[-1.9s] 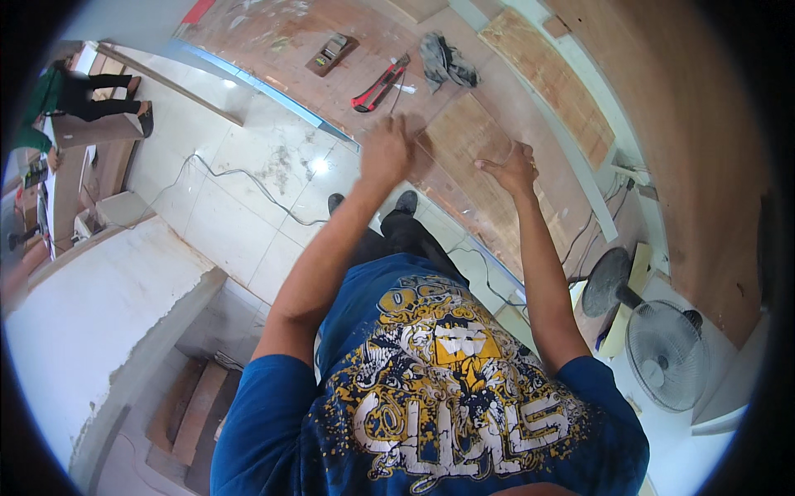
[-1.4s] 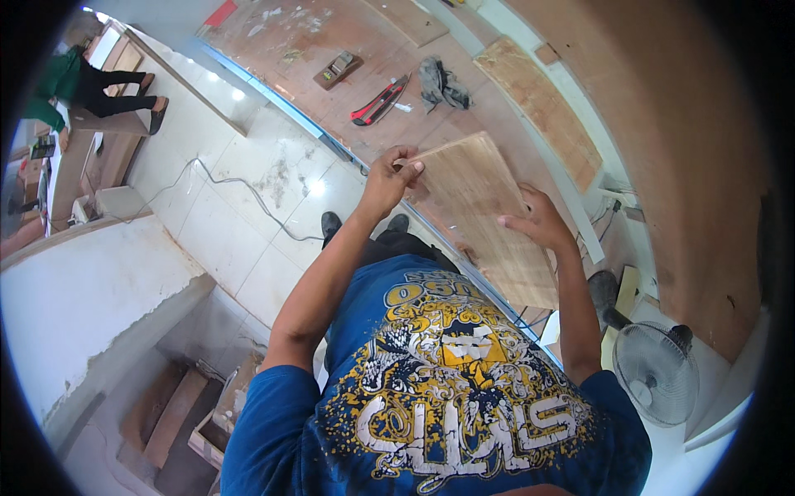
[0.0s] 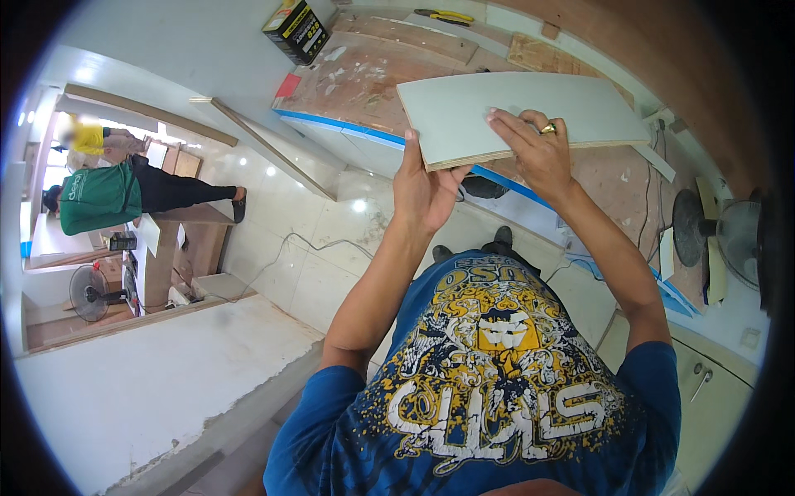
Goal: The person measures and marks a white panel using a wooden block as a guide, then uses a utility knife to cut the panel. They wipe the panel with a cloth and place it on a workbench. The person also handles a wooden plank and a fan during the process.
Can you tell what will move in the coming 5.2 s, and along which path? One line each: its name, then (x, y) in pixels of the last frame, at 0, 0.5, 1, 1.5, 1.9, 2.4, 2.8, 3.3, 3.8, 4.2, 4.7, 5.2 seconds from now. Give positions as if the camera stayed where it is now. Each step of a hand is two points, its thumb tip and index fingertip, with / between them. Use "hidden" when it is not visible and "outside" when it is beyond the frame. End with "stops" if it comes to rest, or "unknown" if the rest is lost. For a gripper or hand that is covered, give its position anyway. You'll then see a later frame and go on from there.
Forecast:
plywood panel with one white face: (528, 114) (495, 99) (462, 110) (457, 142) (455, 138) (503, 125) (525, 149) (524, 161) (533, 163) (570, 137) (608, 151) (578, 127)
left hand: (410, 132)/(442, 119) (407, 153)/(410, 129) (358, 159)/(367, 142) (372, 152)/(346, 126) (402, 124)/(366, 107) (404, 108)/(396, 107) (430, 104)/(432, 105) (419, 132)/(430, 139) (451, 145)/(449, 142) (506, 117)/(502, 108) (520, 133)/(502, 112) (500, 124)/(472, 115)
right hand: (503, 151)/(494, 118) (471, 138)/(452, 112) (495, 150)/(495, 110) (568, 156)/(574, 151) (542, 171)/(540, 170) (602, 142)/(600, 140) (620, 155)/(626, 144) (601, 154)/(601, 155) (600, 184)/(600, 177) (631, 175)/(633, 172) (619, 187)/(624, 192) (663, 139)/(662, 138)

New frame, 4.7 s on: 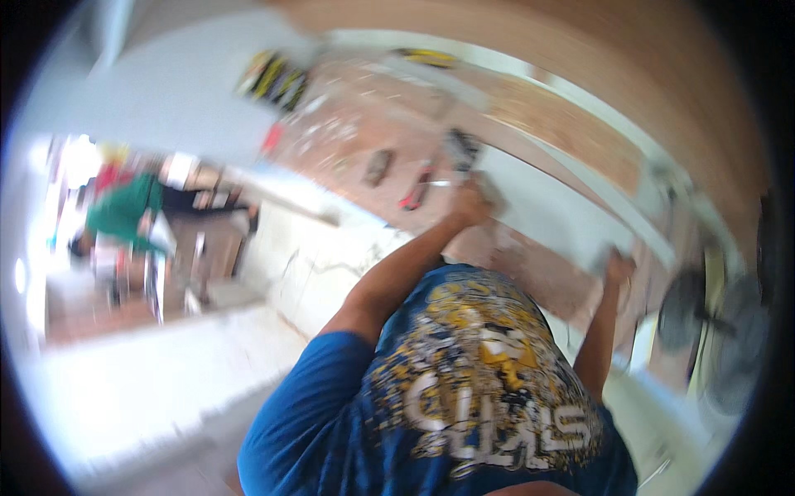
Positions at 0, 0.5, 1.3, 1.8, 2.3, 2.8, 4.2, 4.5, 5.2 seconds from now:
plywood panel with one white face: (553, 213) (501, 220) (257, 289) (242, 243) (256, 239) (269, 221) hidden hidden hidden
left hand: (443, 211)/(425, 185) (399, 233)/(375, 215) (300, 362)/(304, 366) (324, 399)/(330, 397) (361, 426)/(370, 426) (350, 408)/(360, 407) (270, 337)/(273, 338) (274, 328)/(277, 329) (343, 217)/(337, 203)
right hand: (567, 242)/(573, 245) (616, 216)/(617, 208) (258, 260)/(256, 245) (237, 226)/(233, 220) (253, 223)/(251, 217) (268, 219)/(264, 212) (309, 275)/(311, 270) (347, 242)/(346, 237) (552, 189)/(570, 194)

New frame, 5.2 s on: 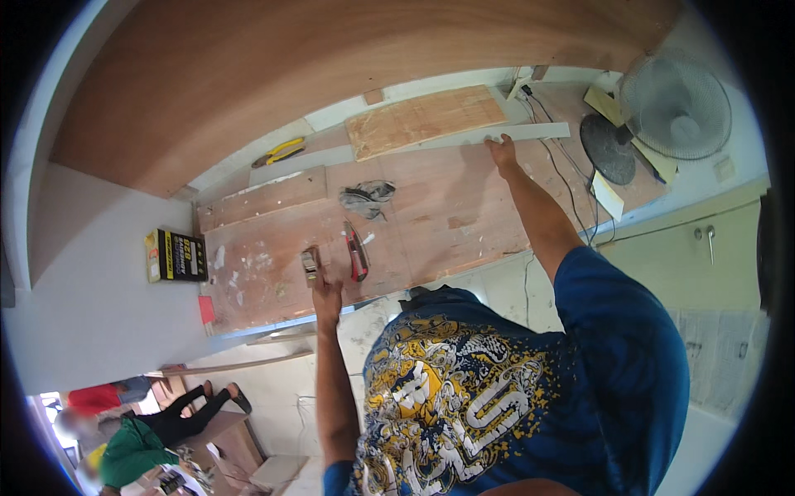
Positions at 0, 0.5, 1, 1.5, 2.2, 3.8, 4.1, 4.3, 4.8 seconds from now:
bare plywood plank: (425, 119) (421, 125) (432, 122) (462, 228) (456, 230) stops
small wooden hand plane: (312, 265) (312, 265) (312, 265) (312, 265) (312, 265) (307, 263) (264, 272) (248, 281) (247, 287)
left hand: (338, 280)/(326, 273) (353, 155)/(333, 157) (345, 137)/(330, 142) (387, 304)/(367, 281) (332, 153)/(323, 153) (325, 270)/(295, 254) (260, 272)/(256, 263) (252, 275)/(238, 272) (309, 269)/(310, 270)
right hand: (481, 139)/(497, 133) (490, 122)/(507, 117) (493, 111)/(507, 106) (545, 234)/(551, 223) (544, 246)/(550, 235) (446, 270)/(445, 269) (472, 308)/(474, 304) (490, 364)/(491, 371) (544, 316)/(537, 317)

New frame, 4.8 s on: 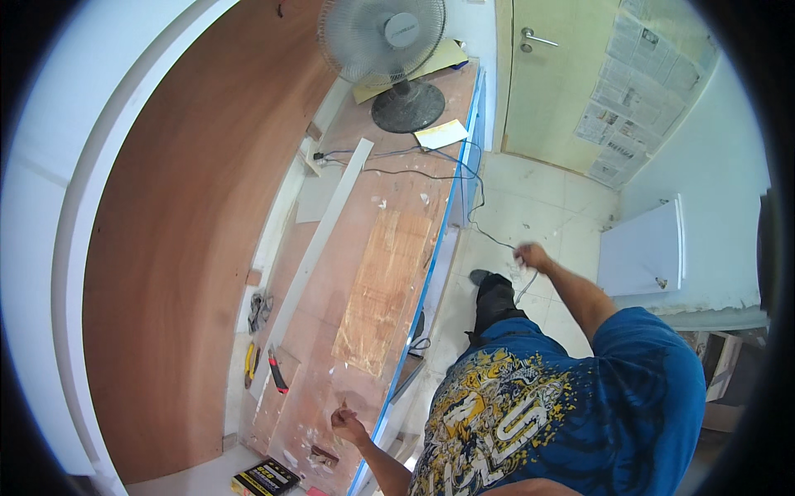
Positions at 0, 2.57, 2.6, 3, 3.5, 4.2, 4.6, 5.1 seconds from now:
thin white laminate sheet: hidden (434, 202) (421, 212) (405, 299) (382, 297) stops
left hand: (341, 412)/(344, 413) (411, 323)/(402, 317) (404, 328)/(394, 323) (390, 388)/(383, 387) (352, 383)/(348, 385) (352, 369)/(345, 373) stops
right hand: (515, 253)/(514, 259) (428, 79)/(388, 52) (427, 88)/(387, 64) (421, 203)/(411, 202) (407, 228)/(407, 219) (409, 224)/(403, 217) stops

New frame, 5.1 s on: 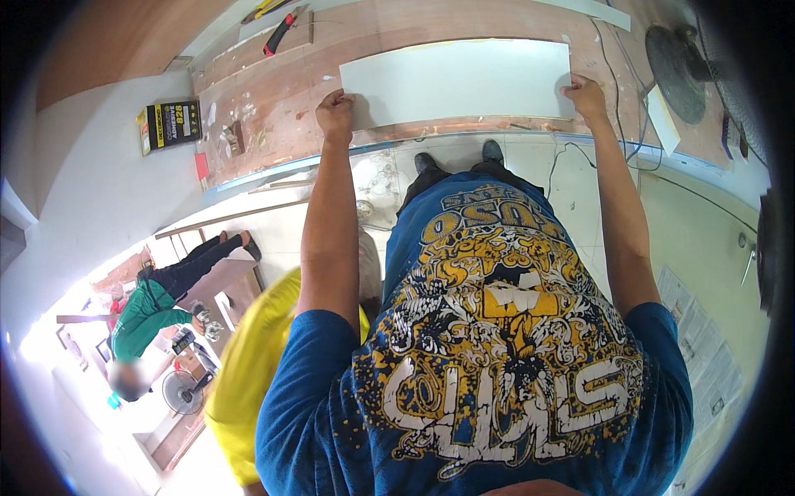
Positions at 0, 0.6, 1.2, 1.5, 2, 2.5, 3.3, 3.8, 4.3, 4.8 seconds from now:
left hand: (352, 98)/(347, 91) (345, 99)/(340, 92) (345, 98)/(338, 93) (346, 100)/(341, 94) (348, 100)/(341, 95) (348, 101)/(341, 96) (347, 102)/(341, 95) (346, 102)/(338, 101) (361, 132)/(356, 121) (358, 137)/(359, 117)
right hand: (559, 89)/(562, 79) (557, 89)/(561, 80) (556, 90)/(559, 79) (554, 91)/(559, 80) (556, 91)/(560, 80) (558, 91)/(562, 78) (558, 95)/(565, 78) (528, 123)/(528, 109) (522, 121)/(520, 110) (521, 121)/(520, 112)

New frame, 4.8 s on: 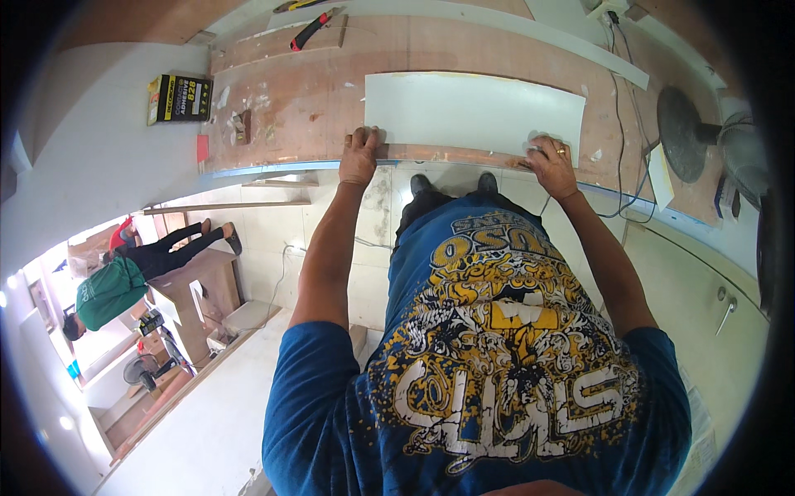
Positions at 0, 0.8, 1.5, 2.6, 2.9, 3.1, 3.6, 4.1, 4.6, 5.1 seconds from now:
left hand: (371, 149)/(376, 129) (377, 79)/(377, 76) (368, 82)/(376, 79) (373, 95)/(370, 90) (373, 111)/(368, 106) (375, 118)/(368, 113) (372, 110)/(361, 111) (372, 97)/(366, 102) (375, 88)/(367, 90) (377, 89)/(375, 83)
right hand: (530, 162)/(532, 153) (518, 148)/(515, 137) (521, 146)/(517, 137) (575, 147)/(584, 138) (572, 144)/(577, 135) (571, 144)/(577, 136) (572, 145)/(579, 137) (567, 147)/(574, 138) (575, 146)/(586, 132) (414, 69)/(417, 56)

